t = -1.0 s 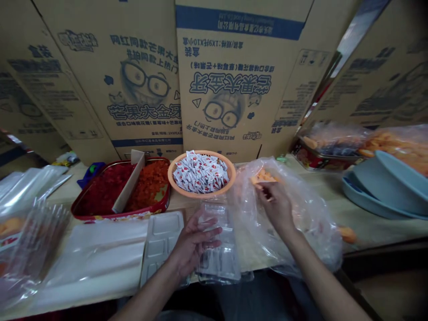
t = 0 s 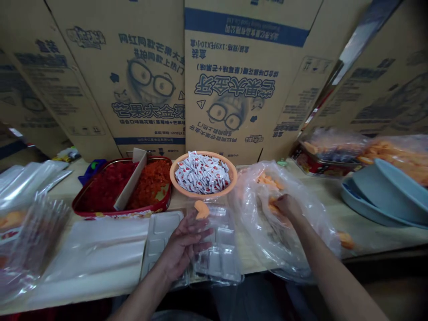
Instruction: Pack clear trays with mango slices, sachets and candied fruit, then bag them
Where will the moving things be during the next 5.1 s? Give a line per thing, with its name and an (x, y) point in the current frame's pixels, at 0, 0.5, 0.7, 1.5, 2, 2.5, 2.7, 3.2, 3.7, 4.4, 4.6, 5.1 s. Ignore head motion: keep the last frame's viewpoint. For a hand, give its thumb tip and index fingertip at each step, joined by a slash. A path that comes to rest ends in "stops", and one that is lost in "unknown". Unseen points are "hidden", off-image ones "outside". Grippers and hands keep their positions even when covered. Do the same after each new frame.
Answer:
clear compartment tray: (213, 236) (191, 231) (175, 229) (154, 228) (153, 229) (151, 230) (154, 232) (154, 234) (155, 236) (142, 235) (143, 235) (146, 232)
orange mango slice: (201, 210) (187, 207) (175, 207) (152, 205) (153, 204) (150, 204) (152, 207) (152, 208) (152, 211) (135, 213) stops
orange mango slice: hidden (203, 205) (187, 204) (165, 203) (168, 200) (162, 203) (168, 200) (164, 207) (166, 210) (150, 210) (150, 209) hidden
pair of white sachets: hidden hidden hidden hidden hidden hidden hidden hidden hidden hidden (203, 178) (146, 213)
left hand: (202, 236)/(196, 212) (185, 235)/(180, 209) (174, 234)/(169, 209) (151, 228)/(150, 208) (153, 229)/(149, 208) (149, 232)/(147, 208) (150, 233)/(149, 209) (148, 237)/(149, 211) (146, 240)/(149, 213) (132, 244)/(134, 216) (132, 242)/(135, 215) (135, 243)/(137, 214)

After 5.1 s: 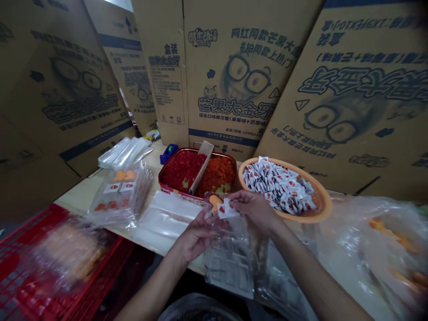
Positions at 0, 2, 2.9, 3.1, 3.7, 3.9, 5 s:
clear compartment tray: (224, 227) (167, 198) (167, 196) (167, 195) (168, 194) (164, 197) (167, 200)
orange mango slice: (215, 202) (152, 185) stops
pair of white sachets: (227, 210) (164, 196) (164, 192) stops
orange candied fruit pieces: hidden hidden hidden (212, 189) (189, 186) (169, 202) (167, 213)
left hand: (216, 234)/(214, 205) (158, 206)/(148, 188) (159, 201)/(152, 184) (159, 200)/(151, 183) (161, 199)/(154, 182) (161, 201)/(155, 184) (160, 204)/(152, 183)
right hand: (232, 201)/(230, 197) (189, 190)/(187, 189) unknown

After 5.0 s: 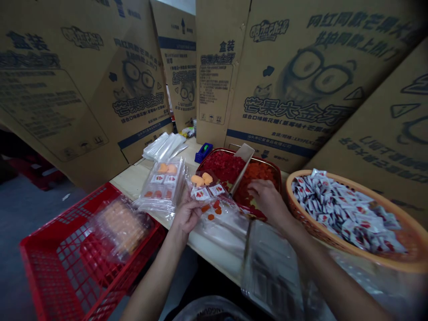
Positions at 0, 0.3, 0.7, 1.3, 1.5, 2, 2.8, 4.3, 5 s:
clear compartment tray: (211, 201) (212, 202) (210, 202) (209, 206) (210, 207) (211, 214) (212, 234) (226, 264) (262, 261)
orange mango slice: (197, 180) (200, 181) (197, 182) (196, 186) (198, 187) (199, 192) (201, 208) hidden (256, 215)
orange mango slice: (207, 178) (210, 179) (207, 180) (207, 183) (209, 185) (210, 191) (213, 209) hidden (273, 224)
pair of white sachets: (209, 192) (211, 194) (208, 195) (208, 199) (210, 200) (211, 206) (212, 227) (221, 250) (262, 248)
red candied fruit: (216, 204) (216, 206) (216, 207) (215, 212) (217, 213) (217, 221) (217, 247) hidden (261, 282)
orange candied fruit pieces: (211, 213) (213, 215) (210, 217) (209, 221) (211, 223) (210, 231) (208, 258) (218, 281) (243, 274)
orange candied fruit pieces: hidden hidden (256, 194) (247, 195) (244, 195) (229, 221) (230, 248) (246, 284) (283, 296)
clear tray lid: (273, 272) (273, 272) (273, 272) (273, 272) (273, 272) (273, 272) (266, 261) (226, 253) (257, 250)
clear plastic packaging bag: (221, 236) (221, 236) (221, 236) (221, 236) (221, 236) (221, 236) (221, 236) (221, 236) (200, 220)
left hand: (205, 203)/(196, 181) (206, 205)/(198, 183) (204, 207)/(195, 184) (203, 211)/(194, 187) (205, 213)/(197, 188) (204, 219)/(196, 193) (203, 241)/(196, 211) (217, 259)/(212, 223) (225, 222)/(227, 214)
right hand: (250, 189)/(245, 191) (222, 207)/(219, 208) (256, 195)/(252, 195) unknown

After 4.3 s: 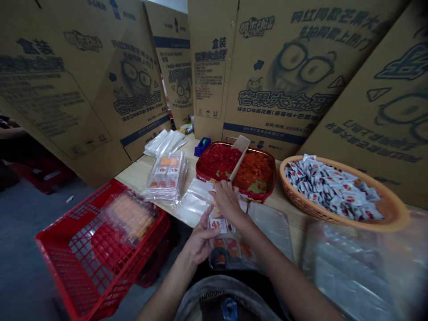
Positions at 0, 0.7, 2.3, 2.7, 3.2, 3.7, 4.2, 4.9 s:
clear compartment tray: (227, 236) (259, 231) (253, 236) (275, 209) (275, 164) (273, 169) (260, 179) (218, 218)
orange mango slice: hidden (252, 194) (247, 201) (281, 177) (299, 144) (292, 151) (270, 154) (212, 183)
orange mango slice: hidden (267, 200) (263, 205) (295, 187) (308, 159) (300, 165) (284, 164) (229, 186)
pair of white sachets: (223, 226) (258, 221) (254, 235) (277, 207) (275, 171) (272, 176) (261, 186) (219, 214)
red candied fruit: hidden (258, 248) (252, 257) hidden hidden hidden (244, 196) (214, 235)
orange candied fruit pieces: (221, 250) (243, 243) (236, 262) (251, 216) (243, 169) (242, 177) (232, 191) (199, 240)
orange candied fruit pieces: (245, 250) (277, 256) (269, 264) (277, 236) (263, 191) (265, 193) (257, 207) (229, 250)
clear tray lid: (228, 234) (259, 229) (254, 235) (278, 208) (283, 163) (279, 168) (266, 177) (219, 217)
clear plastic packaging bag: (199, 203) (205, 207) (203, 208) (217, 210) (221, 214) (224, 213) (224, 218) (208, 251)
left hand: (220, 231)/(214, 205) (225, 204)/(227, 197) (231, 207)/(223, 198) (224, 206)/(221, 210) (232, 222)/(223, 219) (225, 215)/(216, 215) (217, 209)/(213, 211) (203, 208)/(204, 204)
right hand: (212, 192)/(215, 189) (270, 208)/(269, 205) (266, 214)/(267, 208) (295, 194)/(296, 190) (307, 164)/(304, 157) (303, 169)/(301, 165) (285, 172)/(285, 167) (233, 194)/(234, 192)

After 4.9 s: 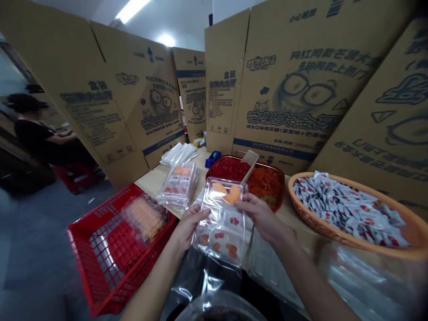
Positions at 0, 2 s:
clear compartment tray: (223, 221) (175, 181)
orange mango slice: (219, 190) (173, 167)
orange mango slice: (233, 193) (179, 167)
pair of white sachets: (224, 218) (173, 177)
clear tray lid: (223, 219) (175, 180)
clear plastic packaging bag: (213, 250) (175, 187)
left hand: (210, 211)/(211, 209) (172, 168)/(176, 176)
right hand: (236, 201)/(238, 200) (185, 169)/(183, 178)

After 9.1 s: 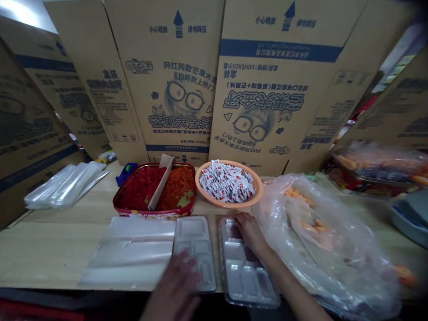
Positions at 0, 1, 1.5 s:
left hand: (205, 299)/(209, 273) outside/(254, 285) (238, 243)/(228, 231)
right hand: (236, 220)/(232, 220) (236, 221)/(230, 217) (272, 204)/(266, 197)

